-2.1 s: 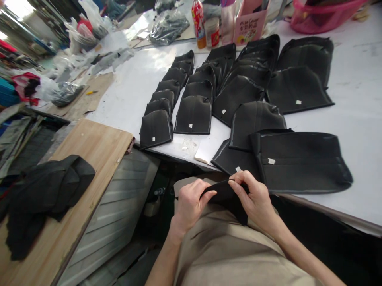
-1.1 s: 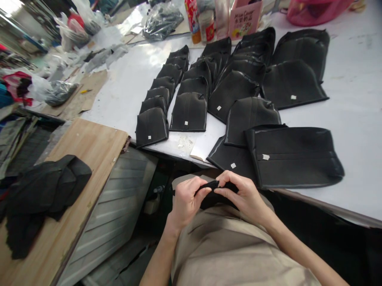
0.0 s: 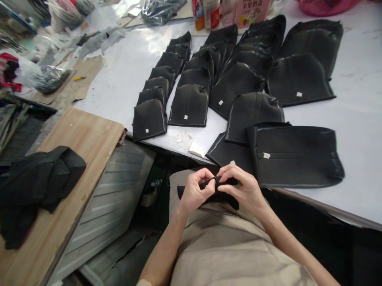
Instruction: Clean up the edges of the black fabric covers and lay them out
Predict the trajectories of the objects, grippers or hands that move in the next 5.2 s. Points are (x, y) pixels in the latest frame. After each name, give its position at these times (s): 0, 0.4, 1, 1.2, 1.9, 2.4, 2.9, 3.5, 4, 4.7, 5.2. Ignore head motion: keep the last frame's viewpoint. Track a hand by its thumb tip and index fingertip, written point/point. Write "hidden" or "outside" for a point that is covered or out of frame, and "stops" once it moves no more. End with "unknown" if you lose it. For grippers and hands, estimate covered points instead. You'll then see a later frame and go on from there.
black fabric cover: (214, 195) (214, 194) (215, 194) (217, 193) (214, 194) (214, 194) (207, 185) (205, 186) (204, 182) (204, 183) (207, 182)
left hand: (214, 181)/(212, 185) (217, 184)/(214, 190) (217, 181)/(215, 188) (218, 183)/(217, 187) (223, 187)/(215, 187) (222, 183)/(215, 186) (189, 170)/(186, 178) (179, 170)/(179, 178) (183, 171)/(182, 178) (183, 172)/(183, 179) (199, 179)/(199, 176)
right hand: (218, 183)/(223, 184) (222, 182)/(221, 178) (224, 188)/(226, 188) (222, 180)/(226, 185) (222, 182)/(226, 185) (222, 182)/(224, 184) (228, 173)/(228, 175) (225, 173)/(225, 177) (224, 173)/(230, 176) (226, 168)/(231, 174) (220, 170)/(225, 174)

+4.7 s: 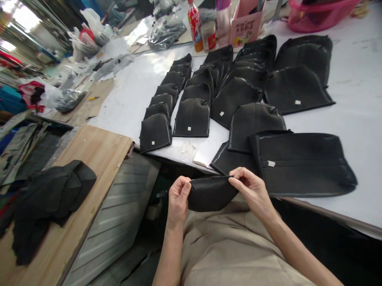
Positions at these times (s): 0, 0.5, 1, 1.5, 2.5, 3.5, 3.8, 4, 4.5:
black fabric cover: (209, 194) (213, 193) (212, 196) (212, 195) (216, 200) (218, 202) (220, 202) stops
left hand: (188, 183)/(188, 190) (204, 190)/(204, 187) (200, 185)/(198, 192) (200, 187)/(198, 194) (217, 190)/(212, 195) stops
right hand: (230, 178)/(236, 184) (224, 180)/(230, 185) (227, 188)/(233, 190) (226, 183)/(232, 187) (218, 191)/(223, 193) (218, 189)/(221, 187) (219, 190)/(222, 186) (220, 193)/(223, 187) (222, 191)/(221, 187)

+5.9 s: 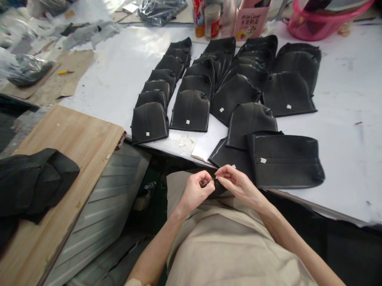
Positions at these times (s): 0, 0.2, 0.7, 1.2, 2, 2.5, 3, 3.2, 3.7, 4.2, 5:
black fabric cover: (217, 188) (218, 188) (219, 185) (217, 182) (212, 187) (200, 184) (196, 182) (191, 180) (192, 181) (194, 183) (195, 184)
left hand: (213, 182)/(210, 187) (213, 182)/(211, 186) (220, 183)/(216, 184) (223, 185)/(218, 185) (214, 179)/(200, 186) (191, 169)/(186, 181) (182, 168)/(178, 180) (178, 168)/(174, 180) (184, 170)/(179, 183) (190, 170)/(192, 177) (167, 167)/(166, 178)
right hand: (220, 181)/(218, 179) (219, 190)/(221, 184) (220, 187)/(227, 186) (223, 178)/(224, 182) (213, 176)/(217, 180) (210, 176)/(216, 180) (202, 171)/(210, 175) (199, 172)/(207, 175) (195, 170)/(202, 175) (195, 168)/(201, 175) (217, 156)/(220, 164)

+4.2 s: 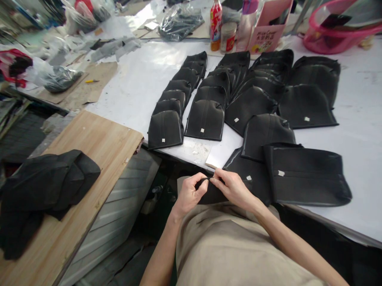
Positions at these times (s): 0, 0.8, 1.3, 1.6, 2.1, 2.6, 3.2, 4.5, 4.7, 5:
black fabric cover: (211, 193) (213, 194) hidden hidden hidden (41, 188) stops
black fabric cover with white sticker: (307, 175) (307, 175) (307, 175) (315, 174) outside (237, 172) (209, 187) (203, 187) (200, 187) (205, 187)
left hand: (207, 180)/(208, 186) (185, 175)/(182, 185) unknown
right hand: (212, 178)/(218, 185) (234, 167)/(237, 175) (254, 176)/(252, 176) (280, 181)/(277, 176) outside (254, 189)/(252, 183) (227, 162)/(228, 170) (221, 173)/(221, 172) (219, 178)/(220, 177) (218, 181)/(223, 182)

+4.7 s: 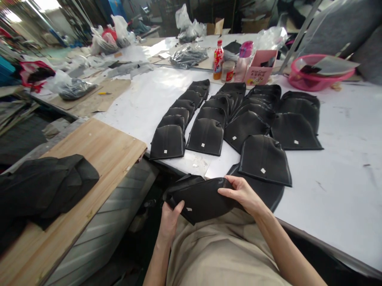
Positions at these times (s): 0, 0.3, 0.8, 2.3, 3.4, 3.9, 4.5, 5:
black fabric cover with white sticker: (200, 199) (206, 198) (206, 196) (206, 200) (212, 204) (211, 204) (218, 202) (217, 204)
left hand: (183, 198)/(179, 187) (192, 195)/(186, 178) (196, 207)/(195, 212) (181, 190)/(182, 187) (181, 192)/(185, 190) (178, 191)/(178, 193) (204, 191)/(200, 187) (204, 199)/(198, 196)
right hand: (218, 191)/(219, 191) (218, 194)/(222, 195) (227, 186)/(230, 186) (227, 181)/(228, 185) (231, 179)/(234, 185) (230, 182)/(237, 188) (221, 193)/(230, 197) (222, 198)/(230, 202)

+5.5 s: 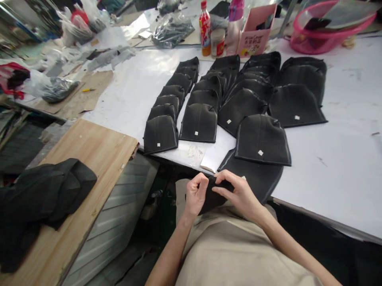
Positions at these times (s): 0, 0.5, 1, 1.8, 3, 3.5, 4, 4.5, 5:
left hand: (206, 178)/(205, 190) (214, 179)/(210, 186) (213, 183)/(211, 186) (216, 185)/(213, 189) (214, 184)/(213, 189) (216, 189)/(213, 191) (216, 188)/(214, 193) (212, 185)/(206, 193) (194, 181)/(191, 191)
right hand: (214, 188)/(219, 186) (216, 188)/(218, 192) (218, 188)/(219, 190) (221, 185)/(219, 179) (220, 188)/(223, 189) (220, 185)/(223, 188) (220, 185)/(223, 188) (218, 187)/(223, 190) (225, 187)/(232, 190)

